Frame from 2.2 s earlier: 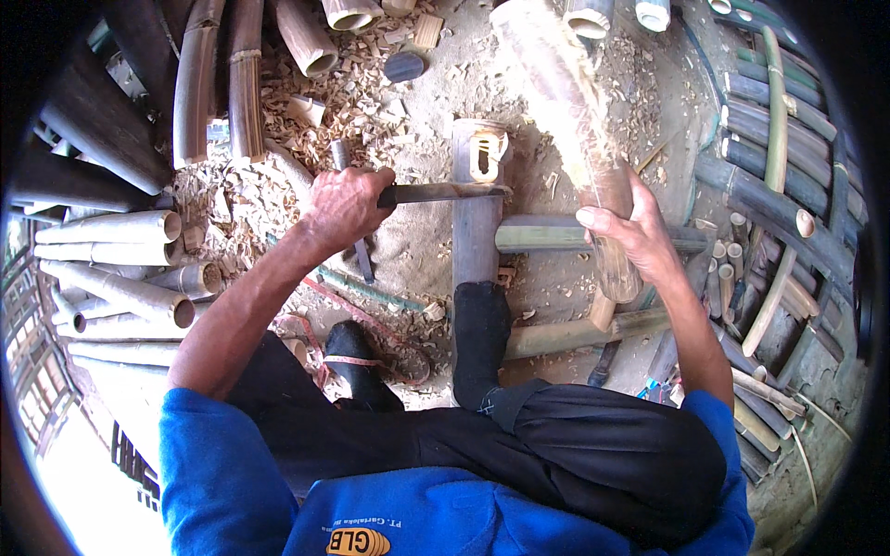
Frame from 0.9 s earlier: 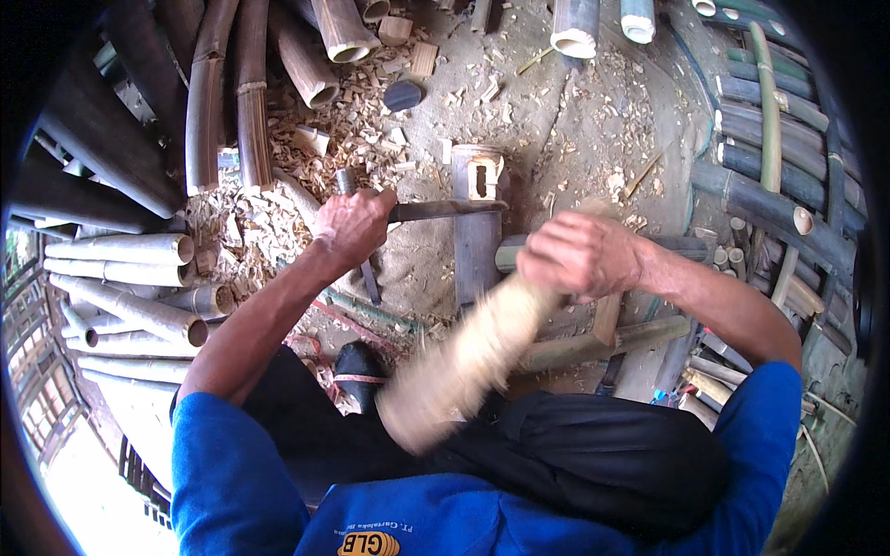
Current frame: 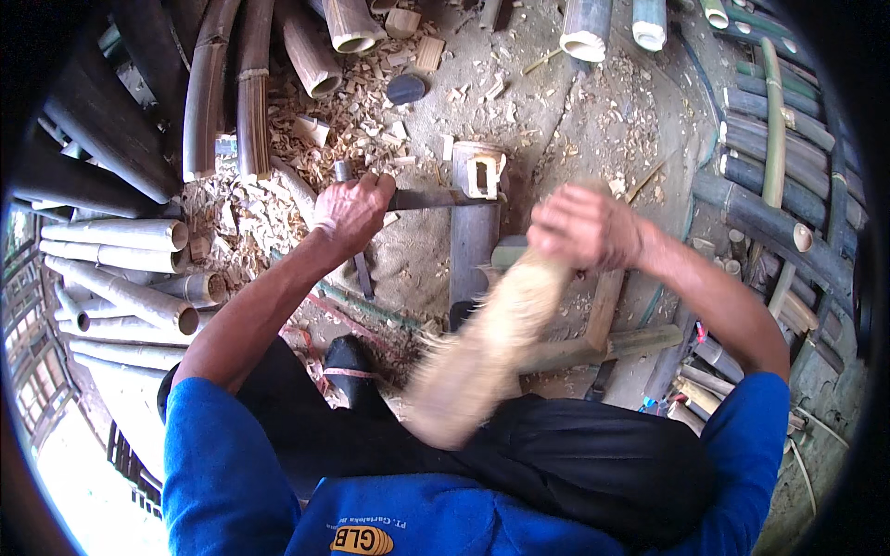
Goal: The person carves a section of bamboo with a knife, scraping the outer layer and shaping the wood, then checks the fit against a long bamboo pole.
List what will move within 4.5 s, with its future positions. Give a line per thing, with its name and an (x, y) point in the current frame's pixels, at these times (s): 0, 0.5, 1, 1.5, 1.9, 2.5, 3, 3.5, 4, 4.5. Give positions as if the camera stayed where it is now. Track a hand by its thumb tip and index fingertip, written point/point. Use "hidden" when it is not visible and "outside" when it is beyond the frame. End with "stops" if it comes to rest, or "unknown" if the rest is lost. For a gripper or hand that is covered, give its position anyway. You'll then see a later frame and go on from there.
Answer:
long dark knife with wrapped handle: (413, 199) (369, 85) (413, 148) (412, 149) (405, 151) (402, 165) (398, 199) (395, 198) (391, 197) (369, 188)
frayed wooden club mallet: (515, 313) (471, 343) (612, 161) (541, 146) (559, 115) (584, 134) (567, 160) (497, 235) (480, 293) (499, 187)
left hand: (372, 198)/(374, 192) (383, 113)/(379, 126) (392, 157)/(366, 155) (390, 159)/(356, 156) (388, 158)/(359, 156) (388, 171)/(367, 168) (370, 213)/(367, 191) (355, 194)/(360, 195) (352, 191)/(357, 191) (359, 185)/(363, 181)
right hand: (544, 249)/(535, 222) (541, 350)/(527, 295) (595, 232)/(612, 182) (544, 207)/(574, 152) (541, 163)/(579, 109) (569, 183)/(572, 134) (566, 220)/(579, 160) (559, 221)/(522, 173) (532, 256)/(497, 224) (551, 194)/(531, 148)

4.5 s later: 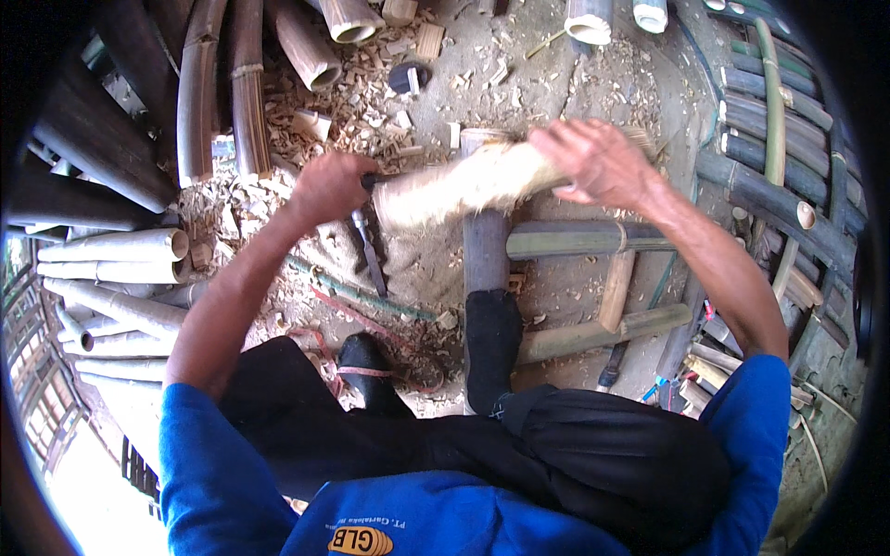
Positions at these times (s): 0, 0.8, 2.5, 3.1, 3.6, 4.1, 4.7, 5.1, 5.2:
long dark knife with wrapped handle: (373, 181) (386, 184) (438, 148) (438, 199) (437, 193) (436, 187) (432, 183) (435, 179) (435, 176)
frayed wooden club mallet: (508, 174) (573, 136) (608, 190) (618, 194) (590, 219) (607, 205) (613, 207) (608, 255) (621, 200)
left hand: (363, 179)/(367, 174) (404, 195)/(376, 190) (434, 160)/(398, 169) (414, 211)/(403, 192) (395, 191)/(391, 196) (393, 187)/(391, 188) (393, 183)/(389, 178) stops
right hand: (560, 178)/(539, 133) (578, 183)/(597, 126) (588, 242)/(601, 198) (608, 239)/(611, 215) (622, 245)/(617, 197) (643, 233)/(637, 192) (650, 229)/(642, 191) (650, 231)/(641, 191) (657, 228)/(650, 183)

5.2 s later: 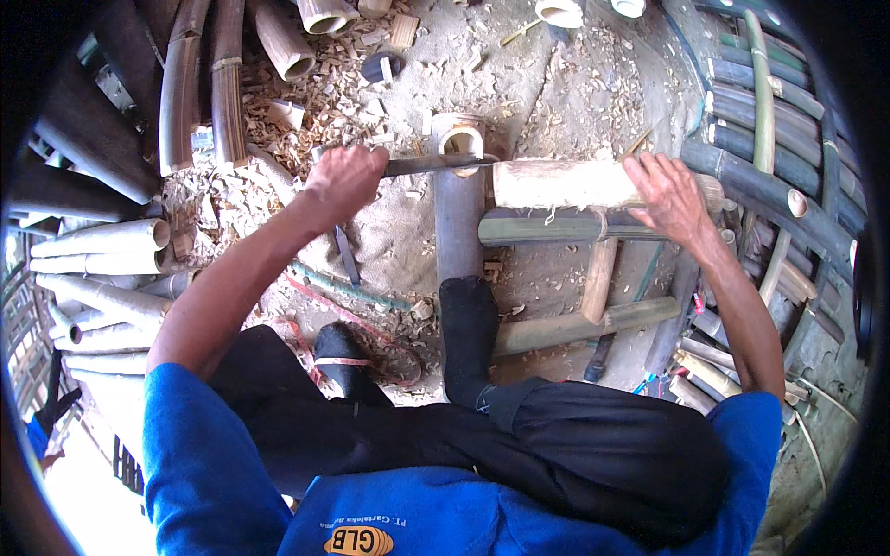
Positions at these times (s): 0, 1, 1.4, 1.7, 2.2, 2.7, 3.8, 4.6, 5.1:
long dark knife with wrapped handle: (407, 165) (411, 138) (415, 141) (391, 168) (380, 134) (388, 135) (372, 174) (373, 178) (371, 171)
frayed wooden club mallet: (598, 185) (579, 187) (577, 211) (586, 180) (508, 173) (505, 128) (454, 230) (478, 190) (473, 171)
left hand: (368, 167)/(365, 168) (403, 151)/(374, 155) (399, 155)/(370, 159) (387, 178)/(367, 175) (370, 145)/(349, 145) (367, 146)/(343, 152) (331, 172)/(330, 175) (333, 177)/(332, 180) (332, 171)/(334, 162)
right hand: (638, 214)/(628, 167) (590, 238)/(618, 190) (585, 250)/(601, 201) (583, 224)/(594, 180) (516, 202)/(541, 144) (486, 168)/(513, 121) (514, 216)/(472, 171) (535, 197)/(494, 147) (519, 191)/(479, 143)

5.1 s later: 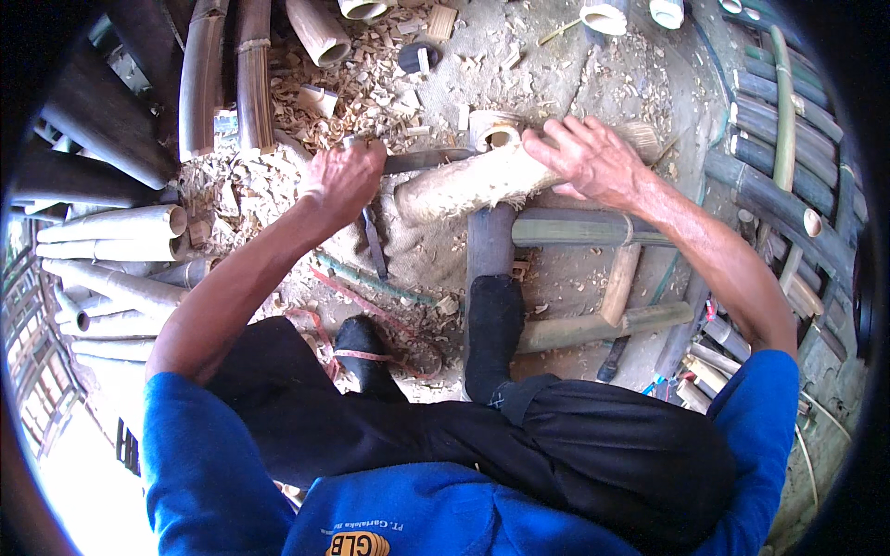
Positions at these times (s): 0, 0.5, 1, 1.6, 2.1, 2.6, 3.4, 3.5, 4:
long dark knife with wrapped handle: (406, 163) (408, 139) (436, 162) (410, 89) (462, 74) (411, 65) (413, 95) stops
frayed wooden club mallet: (515, 172) (508, 243) (552, 181) (630, 126) (637, 107) stops
curved carving knife with wooden handle: (613, 357) (613, 357) (613, 357) (613, 357) (613, 357) (596, 340) (607, 297) (588, 267) (532, 174)
left hand: (367, 160)/(368, 151) (393, 164)/(383, 167) (403, 163)/(398, 161) (392, 110)/(392, 82) (479, 104)/(469, 88) (463, 104)/(455, 90) (455, 79)/(457, 59) (532, 133)/(538, 78) (561, 258)/(610, 212)
right hand: (556, 194)/(522, 144) (559, 250)/(527, 195) (592, 204)/(573, 151) (645, 156)/(655, 118) (655, 252)/(682, 229) (580, 360)/(602, 348) (596, 304)/(588, 279) (583, 258)/(571, 239) (551, 216)/(550, 197)

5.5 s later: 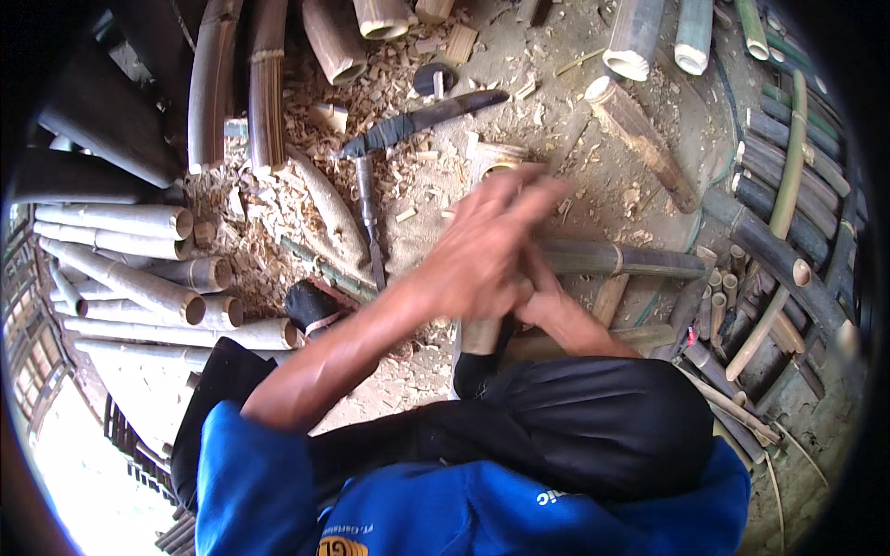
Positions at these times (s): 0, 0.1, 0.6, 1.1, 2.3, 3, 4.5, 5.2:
curved carving knife with wooden handle: (484, 327) (491, 256) (438, 227) (464, 258) (458, 207) (448, 212) (516, 264) (509, 206)
left hand: (508, 287)/(532, 194) (470, 321)/(460, 236) (381, 238)/(387, 227) (430, 297)/(423, 271) (410, 219)/(404, 216) (423, 227)/(411, 222) (513, 319)/(487, 306) (448, 199)/(447, 198)
right hand: (489, 241)/(469, 233) (498, 241)/(470, 247) (478, 216)/(447, 222) (493, 225)/(468, 241) (498, 191)/(478, 188) (488, 190)/(471, 191) (507, 224)/(503, 253) (496, 178)/(478, 179)

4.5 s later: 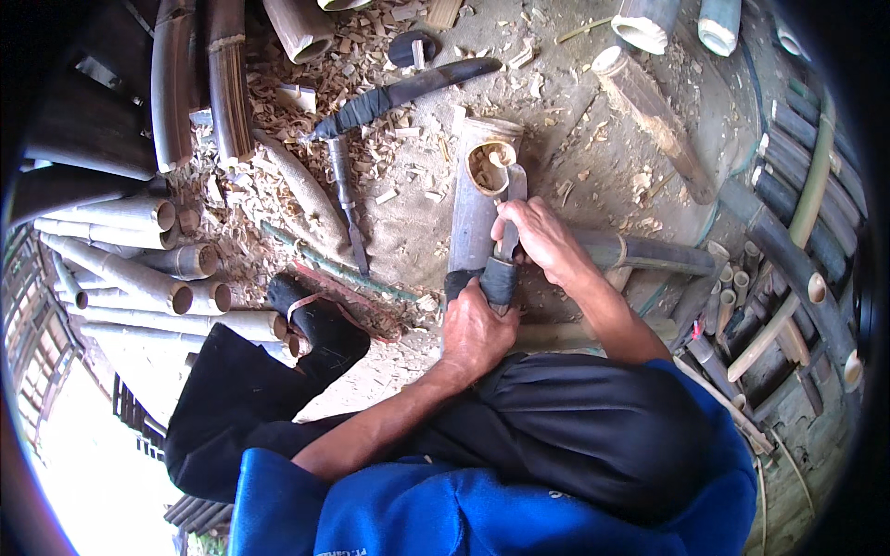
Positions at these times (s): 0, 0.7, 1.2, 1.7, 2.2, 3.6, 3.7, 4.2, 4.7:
curved carving knife with wooden handle: (505, 253) (493, 192) (525, 162) hidden hidden (529, 276) (517, 268) (508, 277) (436, 209)
left hand: (502, 309)/(476, 292) (420, 185)/(419, 184) (569, 234)/(632, 214) (560, 153)/(539, 68) (569, 175)/(628, 116) (513, 267)/(566, 239) (513, 266)/(566, 236) (513, 255)/(569, 203) (382, 219)/(386, 197)
right hand: (498, 207)/(493, 238) (484, 158)/(462, 159) (555, 212)/(560, 197) (542, 79)/(537, 78) (574, 149)/(575, 125) (509, 245)/(508, 207) (506, 244)/(505, 207) (491, 225)/(493, 193) (467, 196)/(433, 200)

